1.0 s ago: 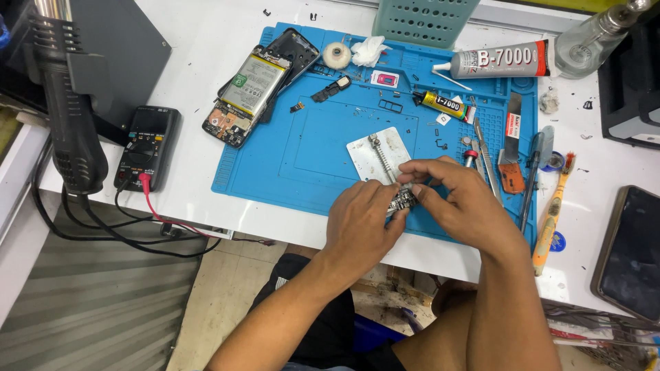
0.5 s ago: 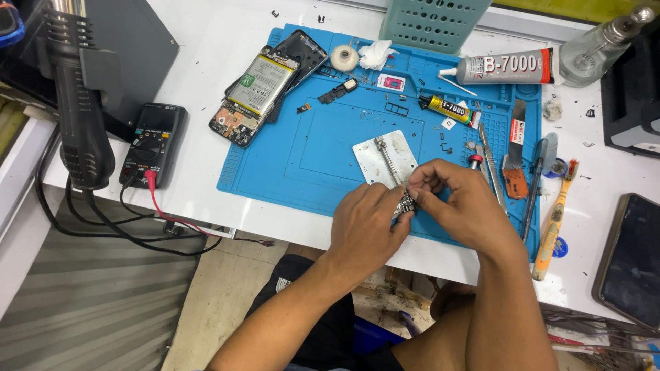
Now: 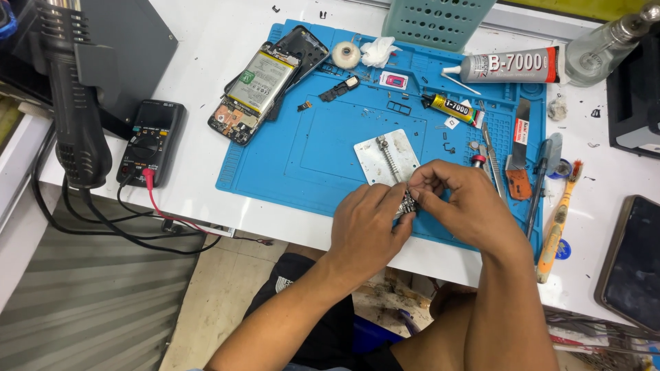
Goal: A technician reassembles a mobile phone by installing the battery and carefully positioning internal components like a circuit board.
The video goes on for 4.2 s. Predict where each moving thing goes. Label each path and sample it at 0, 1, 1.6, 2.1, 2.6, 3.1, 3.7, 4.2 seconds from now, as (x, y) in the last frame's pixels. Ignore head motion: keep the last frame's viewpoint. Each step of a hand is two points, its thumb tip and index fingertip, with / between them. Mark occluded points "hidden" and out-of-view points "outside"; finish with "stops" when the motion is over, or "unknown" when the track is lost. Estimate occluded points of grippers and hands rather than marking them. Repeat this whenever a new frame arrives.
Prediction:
left hand: (409, 213)/(405, 186) (411, 221)/(397, 171) (422, 232)/(382, 136) (412, 225)/(395, 160) (411, 218)/(397, 165) (411, 218)/(394, 159) (406, 209)/(409, 206) (409, 215)/(404, 206)
right hand: (416, 196)/(409, 187) (415, 195)/(409, 183) (418, 194)/(414, 182) (418, 194)/(413, 182) (418, 194)/(414, 181) (421, 197)/(415, 185) (424, 202)/(428, 191) (425, 202)/(437, 197)

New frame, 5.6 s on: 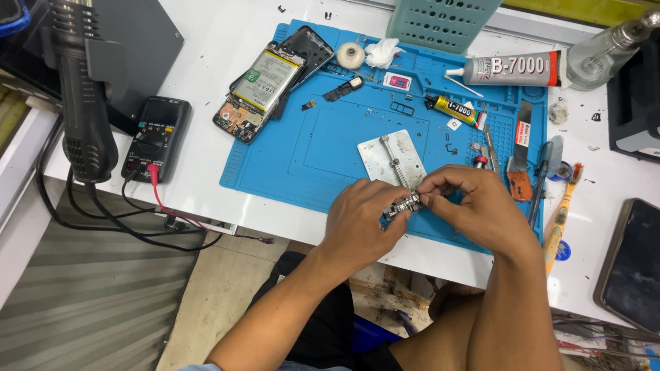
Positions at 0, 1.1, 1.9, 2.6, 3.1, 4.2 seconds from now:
left hand: (405, 210)/(409, 195) (401, 208)/(412, 189) (405, 196)/(413, 199) (406, 208)/(409, 199) (405, 207)/(406, 199) (411, 216)/(405, 197)

